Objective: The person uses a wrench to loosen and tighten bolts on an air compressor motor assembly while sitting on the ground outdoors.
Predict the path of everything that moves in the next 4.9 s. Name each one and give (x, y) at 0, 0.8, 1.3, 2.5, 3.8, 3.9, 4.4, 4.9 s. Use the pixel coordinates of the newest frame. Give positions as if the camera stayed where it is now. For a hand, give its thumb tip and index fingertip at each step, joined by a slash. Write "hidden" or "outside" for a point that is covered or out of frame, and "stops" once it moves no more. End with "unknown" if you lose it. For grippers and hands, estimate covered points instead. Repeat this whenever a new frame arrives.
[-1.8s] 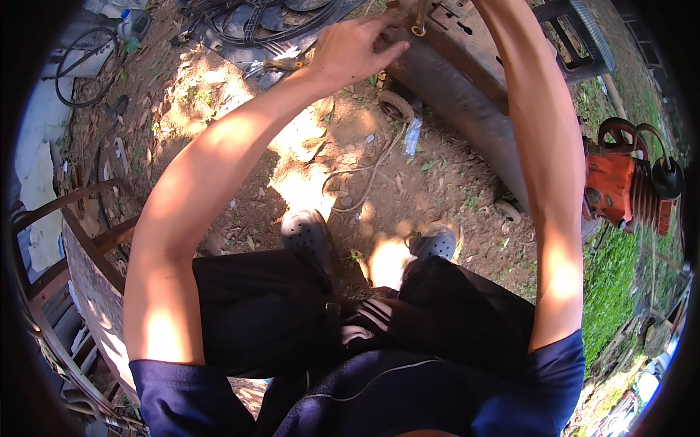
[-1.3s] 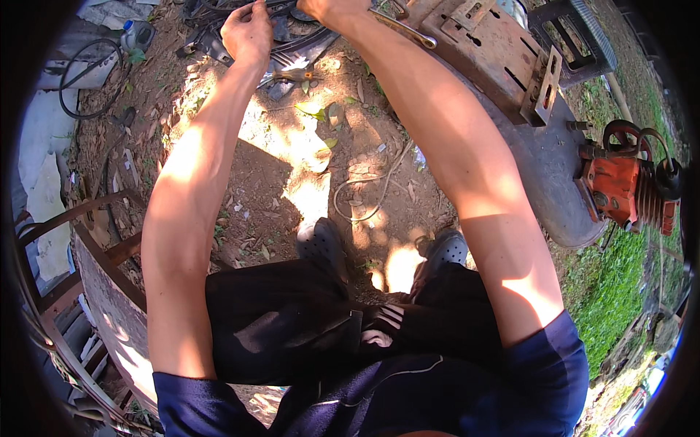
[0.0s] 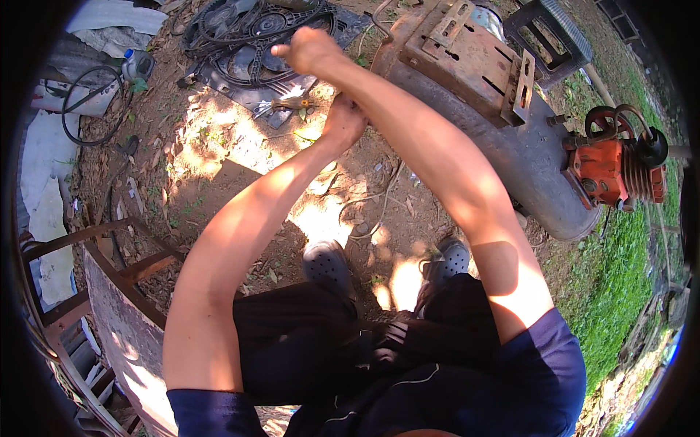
long metal ring wrench: hidden (446, 72) (446, 70) (443, 74) (440, 70) (441, 59) (456, 59) (460, 57)
left hand: (376, 99)/(376, 90) (415, 73)/(400, 56) (408, 68)/(397, 54) (394, 65)/(389, 60) (394, 65)/(382, 67) (395, 63)/(384, 67) (407, 63)/(390, 56) (414, 64)/(397, 52)
right hand: (273, 51)/(299, 55) (488, 93)/(488, 84) (484, 83)/(486, 78) (483, 87)/(486, 85) (477, 80)/(481, 78) (482, 65)/(488, 63) (486, 42)/(482, 62) (562, 18)/(503, 28)

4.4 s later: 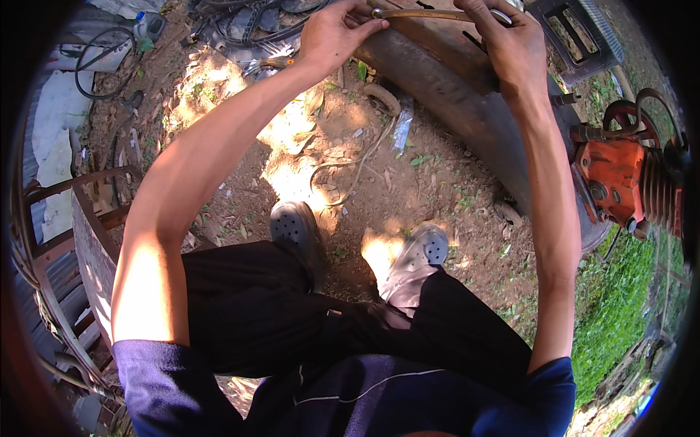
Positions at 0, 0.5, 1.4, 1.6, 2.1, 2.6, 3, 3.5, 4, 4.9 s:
long metal ring wrench: (437, 14) (429, 5) (388, 16) (360, 26) (366, 27) (389, 20) (292, 66) (400, 78) (464, 28) (441, 24)
left hand: (385, 20)/(370, 13) (389, 20)/(373, 7) (240, 12)/(237, 18) outside outside (290, 38)/(288, 43) (289, 60)/(290, 66) (386, 21)/(365, 20) (388, 17)/(373, 20) (378, 19)/(380, 19)
right hand: outside/(465, 17) outside (292, 5)/(297, 9) (298, 49)/(298, 40) (308, 41)/(307, 34) (334, 31)/(331, 27) (297, 60)/(304, 64) (403, 32)/(415, 46) (519, 32)/(511, 30) (494, 35)/(497, 28)

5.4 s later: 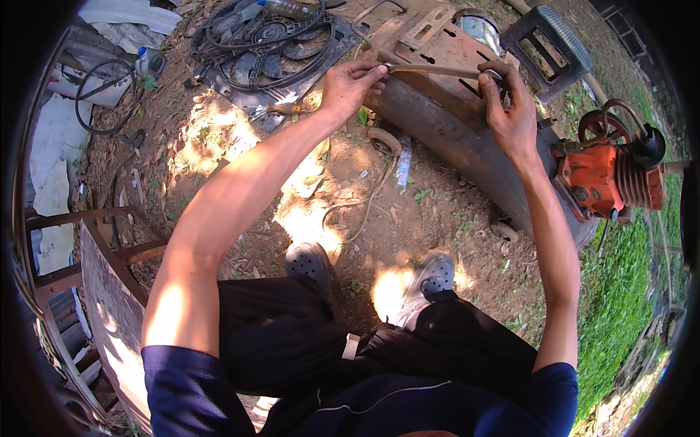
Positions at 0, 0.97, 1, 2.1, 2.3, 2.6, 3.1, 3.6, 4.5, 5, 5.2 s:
long metal ring wrench: (440, 70) (433, 59) (430, 55) (369, 74) (360, 73) (380, 67) (334, 145) (364, 117) (436, 84) (439, 81) (439, 78)
left hand: (383, 70)/(384, 67) (389, 77)/(383, 74) (388, 77)/(381, 74) (360, 28)/(354, 25) (301, 25)/(298, 27) (281, 47)/(278, 52) (293, 59)/(293, 69) (332, 40)/(332, 56) (379, 68)/(379, 70) stops
right hand: (482, 77)/(483, 72) outside/(452, 21) outside/(440, 13) (320, 86)/(316, 78) (310, 86)/(308, 77) (324, 72)/(322, 71) (318, 117)/(319, 113) (352, 79)/(360, 104) (478, 100)/(477, 91) (481, 94)/(485, 84) (481, 90)/(487, 79)

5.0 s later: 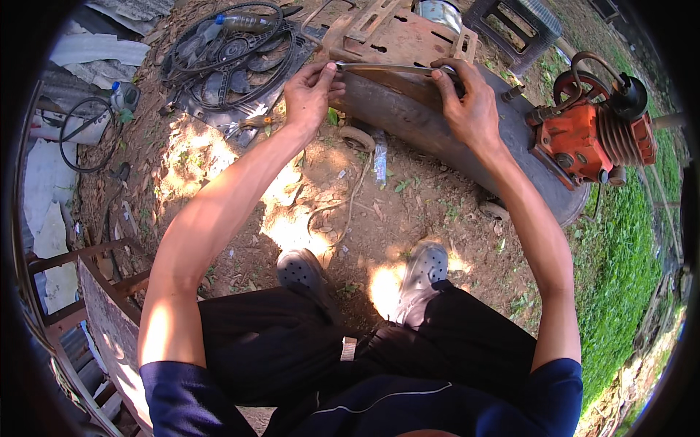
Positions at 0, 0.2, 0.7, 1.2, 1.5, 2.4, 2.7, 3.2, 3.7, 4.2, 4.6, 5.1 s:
long metal ring wrench: (394, 68) (394, 65) (392, 63) (391, 64) (392, 59) (361, 33) (349, 36) (327, 63) (332, 81) (331, 88) (321, 114) (383, 61)
left hand: (333, 64)/(334, 64) (335, 67)/(334, 65) (332, 70)/(329, 64) (340, 71)/(330, 60) (345, 72)/(334, 61) (346, 72)/(339, 64) (344, 72)/(335, 63) (222, 70)/(225, 77) (273, 12)/(274, 19) (230, 45)/(233, 51) (256, 44)/(258, 51) (332, 72)/(336, 68)
right hand: (438, 72)/(441, 62) (437, 69)/(443, 56) (439, 65)/(442, 59) (434, 68)/(438, 57) (435, 53)/(427, 48) outside outside (257, 54)/(264, 55) (283, 97)/(285, 91) (282, 94)/(284, 91) (286, 63)/(298, 86) (465, 48)/(446, 64)

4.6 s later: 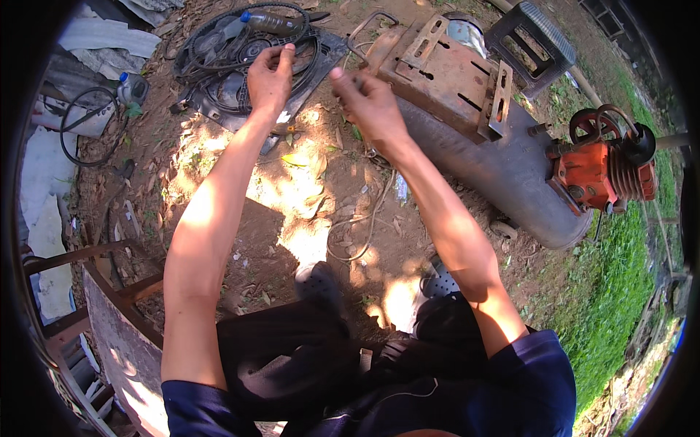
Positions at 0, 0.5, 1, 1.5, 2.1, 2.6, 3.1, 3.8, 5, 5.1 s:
long metal ring wrench: (366, 133) (432, 89) (428, 99) (428, 96) (426, 86) (391, 91) (367, 96) hidden (424, 88) (423, 85)
left hand: (297, 49)/(294, 56) (376, 90)/(378, 85) (376, 87)/(373, 85) (378, 89)/(376, 84) (384, 89)/(378, 82) (344, 76)/(339, 74) (270, 90)/(269, 95) (315, 104)/(317, 107) (377, 84)/(376, 82) (379, 85)/(377, 83)
right hand: (337, 76)/(342, 101) (514, 91)/(495, 103) (492, 110)/(475, 119) (495, 101)/(478, 104) (499, 61)/(485, 85) outside/(361, 16) (319, 107)/(318, 107) (280, 83)/(295, 81) (486, 75)/(475, 101) (482, 66)/(476, 90)

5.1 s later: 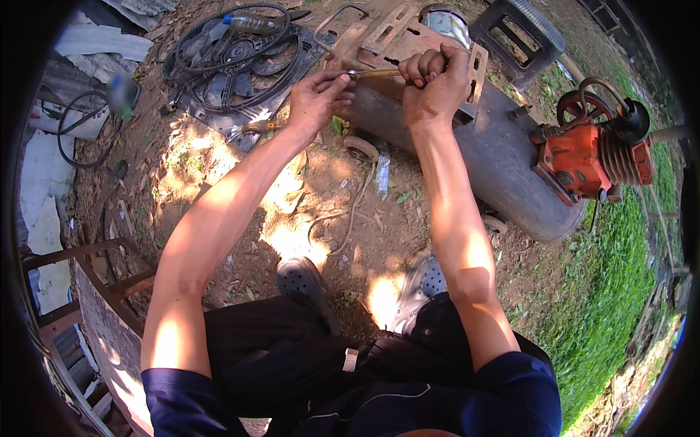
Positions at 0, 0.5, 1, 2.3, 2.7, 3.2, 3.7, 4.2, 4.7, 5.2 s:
long metal ring wrench: (388, 73) (383, 67) (334, 68) hidden (353, 69) (392, 69) (404, 80) (398, 74) (403, 80) (397, 82)
left hand: (347, 78)/(347, 76) (352, 82)/(349, 76) (275, 77)/(275, 79) (257, 62)/(263, 67) (339, 67)/(341, 76) (333, 73)/(338, 78) (346, 81)/(346, 78) (343, 77)/(344, 77) (349, 74)/(347, 74) (357, 83)/(352, 75)
right hand: (447, 47)/(440, 73) (428, 20)/(423, 43) (260, 34)/(269, 40) (283, 104)/(289, 97) (371, 31)/(372, 32) (423, 69)/(434, 63) (436, 86)/(445, 78) (432, 77)/(442, 69) (426, 81)/(427, 77) (469, 42)/(441, 90)

